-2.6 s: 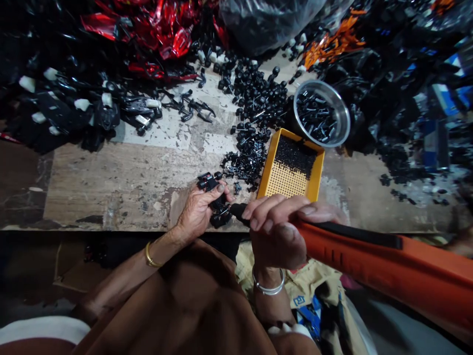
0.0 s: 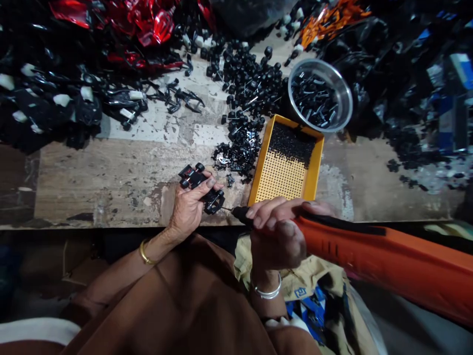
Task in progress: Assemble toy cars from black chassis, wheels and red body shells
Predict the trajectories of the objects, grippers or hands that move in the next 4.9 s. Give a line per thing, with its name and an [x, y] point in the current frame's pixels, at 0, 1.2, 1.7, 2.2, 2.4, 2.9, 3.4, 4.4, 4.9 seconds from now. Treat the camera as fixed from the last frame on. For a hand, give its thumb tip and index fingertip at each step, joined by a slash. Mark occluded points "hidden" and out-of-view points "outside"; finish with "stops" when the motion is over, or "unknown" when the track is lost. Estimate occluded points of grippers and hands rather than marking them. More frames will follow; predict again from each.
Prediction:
assembled toy car with wheels: [202, 188] [201, 187] [198, 190] [145, 199] [136, 196] [120, 193] [59, 258] hidden hidden
black plastic car frame: hidden hidden hidden hidden hidden [193, 103] [192, 114] [164, 137] [149, 178]
left hand: [216, 178]/[209, 175] [216, 176]/[208, 176] [206, 173]/[203, 170] [135, 180]/[154, 177] [120, 174]/[143, 173] [100, 167]/[133, 171] [49, 280]/[85, 264] [125, 149]/[130, 137] [147, 159]/[159, 159]

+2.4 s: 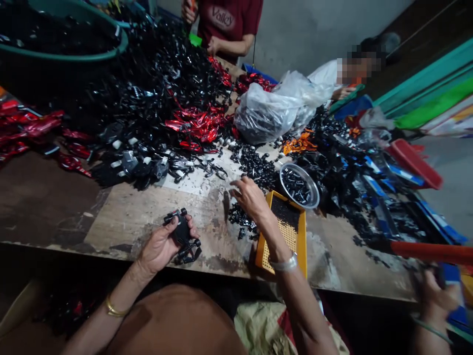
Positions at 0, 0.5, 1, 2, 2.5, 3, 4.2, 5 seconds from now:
assembled toy car with wheels: [182, 236] [171, 231] [97, 288] hidden hidden hidden hidden hidden
black plastic car frame: hidden [219, 173] [218, 181] [211, 197] [190, 223] [193, 214] [190, 211] [201, 222]
left hand: [179, 217]/[187, 218] [168, 210]/[180, 216] [94, 308]/[111, 300] [188, 202]/[191, 194] [193, 209]/[199, 210] [200, 220]/[204, 214] [193, 214]/[193, 216] [200, 224]/[194, 228]
right hand: [234, 191]/[232, 188] [216, 177]/[219, 172] [214, 186]/[216, 179] [208, 205]/[211, 193] [224, 226]/[222, 220] [253, 185]/[247, 186] [203, 236]/[202, 234] [208, 236]/[213, 215]

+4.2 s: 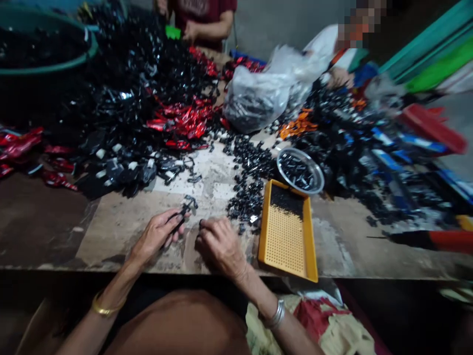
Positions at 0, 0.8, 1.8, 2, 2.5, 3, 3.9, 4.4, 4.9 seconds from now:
black plastic car frame: [184, 211] [195, 222] [194, 238] [193, 233] [187, 225] [183, 219] [181, 218] [182, 219] [186, 229]
black wheel axle: [202, 225] [202, 218] [199, 229] [199, 231] [194, 222] [188, 216] [187, 215] [188, 216] [190, 228]
left hand: [187, 214]/[189, 216] [194, 224]/[190, 228] [200, 247]/[190, 255] [194, 235]/[188, 244] [189, 227]/[186, 232] [185, 223]/[182, 227] [182, 223]/[180, 225] [181, 224]/[181, 227] [181, 232]/[182, 238]
right hand: [200, 236]/[199, 234] [203, 236]/[206, 213] [202, 252]/[190, 237] [222, 234]/[219, 218] [230, 211]/[227, 213] [218, 215]/[215, 216] [207, 231]/[206, 235] [198, 239]/[202, 227] [199, 238]/[195, 223]

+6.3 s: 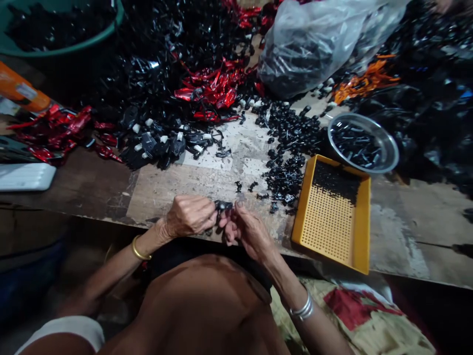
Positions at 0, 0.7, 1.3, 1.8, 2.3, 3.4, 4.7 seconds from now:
black plastic car frame: [221, 208] [223, 204] [225, 206] [227, 199] [210, 191] [227, 199] [233, 193]
black wheel axle: [226, 207] [243, 202] [242, 205] [243, 199] [224, 194] [237, 197] [244, 193]
red car body shell: hidden hidden hidden [101, 148] [179, 178] [212, 206] [215, 186]
left hand: [217, 212]/[209, 218] [200, 203]/[200, 180] [85, 140]/[96, 134] [92, 154]/[100, 144] [184, 186]/[178, 171] [221, 212]/[220, 192] [211, 180]/[212, 177]
right hand: [235, 199]/[226, 218] [231, 202]/[238, 210] [235, 211]/[237, 208] [235, 202]/[243, 201] [218, 194]/[226, 198] [231, 198]/[235, 203] [237, 193]/[244, 204]

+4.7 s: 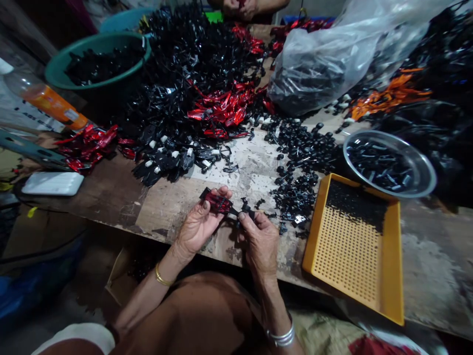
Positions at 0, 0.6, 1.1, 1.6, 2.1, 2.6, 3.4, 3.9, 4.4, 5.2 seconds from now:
black plastic car frame: [235, 211] [234, 211] [235, 212] [230, 211] [227, 210] [231, 215] [227, 214] [227, 212] [223, 218] [219, 217]
black wheel axle: [247, 211] [245, 210] [244, 212] [241, 213] [240, 211] [241, 218] [236, 218] [236, 216] [232, 220] [228, 218]
red car body shell: [217, 202] [216, 203] [215, 205] [209, 208] [207, 208] [211, 209] [207, 204] [208, 203] [204, 209] [201, 207]
left hand: [213, 197]/[215, 194] [203, 190]/[218, 191] [202, 194]/[218, 193] [226, 208]/[214, 202] [222, 211]/[208, 204] [220, 210]/[213, 203] [223, 208]/[214, 201] [223, 205]/[215, 199] [218, 209]/[205, 204] [215, 207]/[204, 203]
right hand: [239, 211]/[247, 223] [237, 210]/[243, 222] [235, 209]/[239, 221] [232, 213]/[236, 217] [230, 212]/[242, 207] [232, 218]/[233, 220] [225, 215]/[230, 226] [224, 210]/[232, 225] [221, 220]/[226, 223] [217, 226]/[222, 225]

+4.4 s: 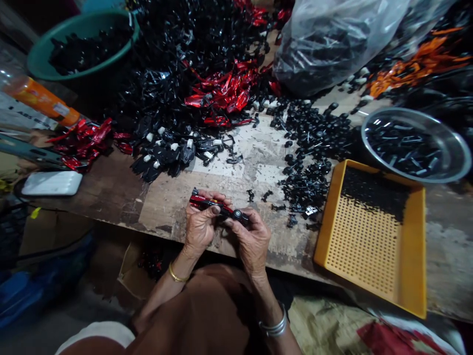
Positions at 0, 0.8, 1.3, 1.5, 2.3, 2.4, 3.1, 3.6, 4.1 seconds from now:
black plastic car frame: [229, 213] [225, 213] [223, 210] [224, 211] [229, 221] [230, 219] [200, 198] [176, 199] [173, 203]
black wheel axle: [239, 215] [234, 214] [232, 209] [233, 210] [241, 223] [241, 222] [207, 196] [183, 200] [180, 205]
red car body shell: [208, 204] [205, 203] [203, 200] [204, 201] [205, 212] [206, 210] [177, 193] [159, 192] [155, 195]
left hand: [223, 204]/[209, 199] [220, 203]/[207, 199] [218, 196]/[207, 194] [221, 197]/[207, 194] [227, 216]/[208, 210] [228, 215]/[209, 208] [178, 197]/[179, 183] [157, 194]/[162, 181] [153, 196]/[159, 183]
right hand: [227, 216]/[232, 218] [223, 222]/[228, 220] [227, 217]/[231, 206] [227, 216]/[229, 206] [226, 221]/[227, 220] [226, 220]/[228, 222] [196, 198]/[201, 207] [197, 135]/[197, 131] [203, 138]/[208, 146]

